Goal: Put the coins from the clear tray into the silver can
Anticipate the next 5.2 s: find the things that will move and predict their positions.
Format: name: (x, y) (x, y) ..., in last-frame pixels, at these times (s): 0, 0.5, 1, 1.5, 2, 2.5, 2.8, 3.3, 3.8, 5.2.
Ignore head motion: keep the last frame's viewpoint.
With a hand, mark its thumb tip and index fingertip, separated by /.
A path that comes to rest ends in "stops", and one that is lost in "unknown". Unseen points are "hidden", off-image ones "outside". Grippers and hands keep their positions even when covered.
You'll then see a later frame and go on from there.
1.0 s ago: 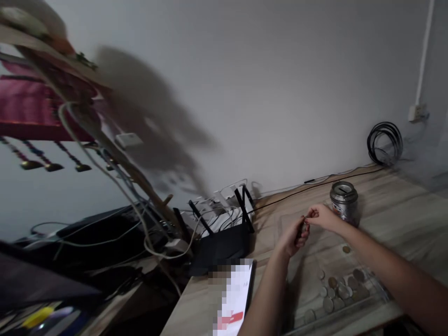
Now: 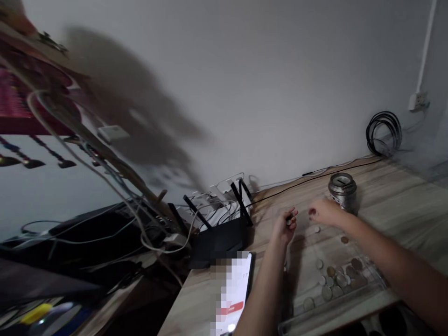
small silver coin: (317, 230) (328, 203) (339, 178) hidden hidden hidden hidden hidden hidden hidden
handful of coins: (289, 221) (290, 222) (294, 219) (298, 225) (297, 223) (297, 224) (296, 221) (296, 222) stops
left hand: (293, 213)/(292, 209) (293, 211)/(293, 209) (298, 207)/(299, 211) (305, 214)/(304, 217) (301, 209)/(304, 213) (301, 215)/(303, 208) (300, 211)/(302, 205) (300, 211)/(302, 213) (300, 214)/(300, 206) (301, 212)/(301, 211)
right hand: (315, 214)/(313, 214) (314, 222)/(314, 224) (341, 177)/(343, 179) (304, 211)/(301, 214) (308, 206)/(304, 205) (344, 177)/(342, 176) (328, 181)/(324, 180) (322, 187)/(320, 189) (336, 176)/(332, 173) (338, 181)/(341, 179)

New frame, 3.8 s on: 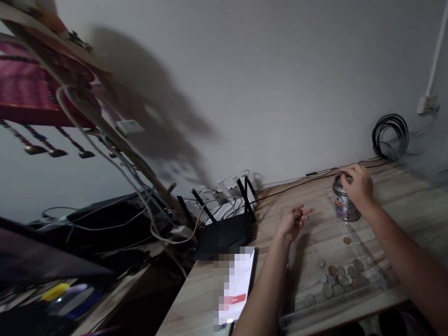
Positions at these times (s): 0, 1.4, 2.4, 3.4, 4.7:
left hand: (303, 212)/(303, 205) (304, 211)/(305, 209) (310, 215)/(308, 203) (296, 204)/(311, 208) (290, 203)/(306, 204)
right hand: (341, 177)/(337, 173) (343, 182)/(345, 180) unknown

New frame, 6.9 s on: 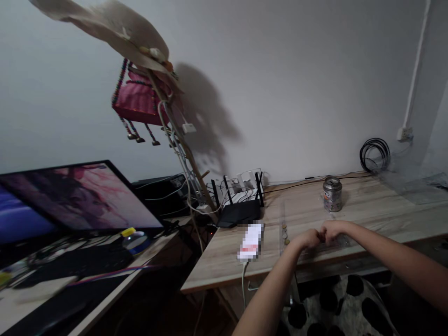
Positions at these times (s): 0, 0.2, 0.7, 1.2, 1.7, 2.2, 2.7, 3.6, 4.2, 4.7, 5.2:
handful of mixed coins: hidden hidden hidden (307, 226) (302, 228) (302, 230) (300, 229) (287, 226) (282, 231) (285, 231) (292, 214)
left hand: (319, 243)/(323, 246) (322, 241)/(320, 247) (318, 248)/(320, 245) (307, 221)/(307, 221) (299, 221)/(301, 222) (298, 223)/(301, 220) (299, 224)/(297, 220) (284, 222)/(285, 217) (280, 225)/(280, 220) (286, 225)/(285, 219) (295, 208)/(297, 206)
right hand: (328, 247)/(326, 244) (328, 245)/(326, 244) (322, 223)/(325, 222) (309, 218)/(311, 216) (339, 240)/(336, 238) (324, 231)/(323, 232) (323, 243)/(315, 235) (285, 210)/(284, 212) (305, 249)/(299, 251) (317, 244)/(310, 238) (325, 245)/(320, 245)

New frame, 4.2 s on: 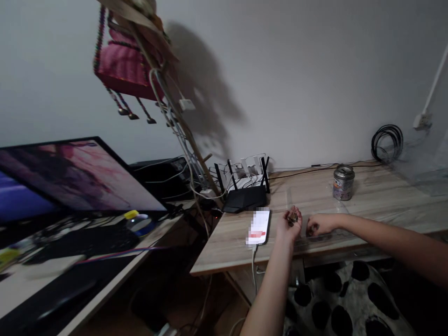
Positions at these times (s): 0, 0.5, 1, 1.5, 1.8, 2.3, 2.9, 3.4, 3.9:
handful of mixed coins: (292, 218) (295, 218) (302, 202) (302, 193) stops
silver coin: hidden hidden hidden hidden (327, 230) (342, 165) hidden hidden hidden
left hand: (290, 213)/(290, 208) (295, 212)/(295, 207) (304, 195)/(307, 194) (308, 184)/(309, 185) (304, 187)/(305, 188) (305, 190)/(306, 191) (304, 190)/(305, 190) (303, 190)/(304, 189) (309, 188)/(307, 190)
right hand: (316, 237)/(309, 239) (328, 233)/(319, 226) (336, 234)/(330, 234) (338, 234)/(330, 230) (333, 234)/(329, 235) (341, 167)/(342, 171) (342, 167)/(344, 169) (341, 168)/(342, 170) (319, 172)/(320, 175)

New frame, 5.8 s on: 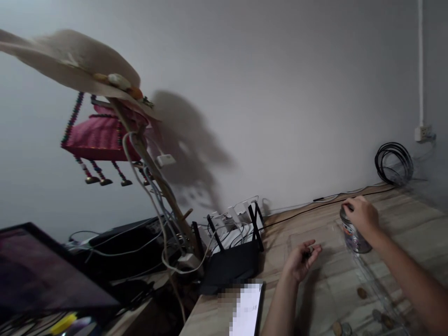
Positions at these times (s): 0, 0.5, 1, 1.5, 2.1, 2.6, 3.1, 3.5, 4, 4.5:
shiny silver coin: hidden (315, 243) (315, 243) (349, 204) hidden hidden hidden hidden hidden hidden
shiny silver coin: hidden hidden hidden hidden (315, 243) (316, 242) (353, 205) hidden hidden hidden
left hand: (311, 250)/(314, 241) (317, 243)/(316, 246) (317, 243)/(314, 248) (313, 249)/(315, 243) (314, 240)/(315, 247) (316, 241)/(317, 250) (313, 250)/(313, 241) (311, 239)/(314, 238) (313, 240)/(320, 243) (317, 251)/(318, 241)
right hand: (345, 207)/(342, 207) (355, 204)/(353, 204) (317, 238)/(312, 236) (349, 205)/(348, 204) (331, 217)/(327, 216) (317, 240)/(315, 243) (354, 203)/(354, 204) (325, 224)/(323, 225) (320, 233)/(319, 234) (353, 207)/(350, 207)

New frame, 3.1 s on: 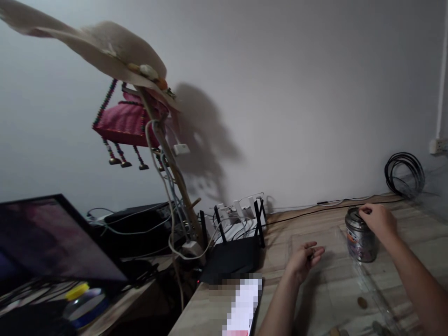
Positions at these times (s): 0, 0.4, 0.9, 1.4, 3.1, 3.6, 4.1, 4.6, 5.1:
left hand: (315, 252)/(315, 243) (314, 241)/(317, 240) (316, 242)/(323, 246) (319, 253)/(320, 243) (293, 232)/(312, 232) (300, 232)/(313, 234) (324, 252)/(328, 255) outside outside
right hand: (361, 210)/(361, 211) (330, 227)/(328, 228) (324, 236)/(323, 237) (360, 213)/(356, 213) (313, 255)/(306, 252) (351, 213)/(351, 216) (355, 223)/(351, 222) (371, 299)/(365, 296) (396, 326)/(387, 331)

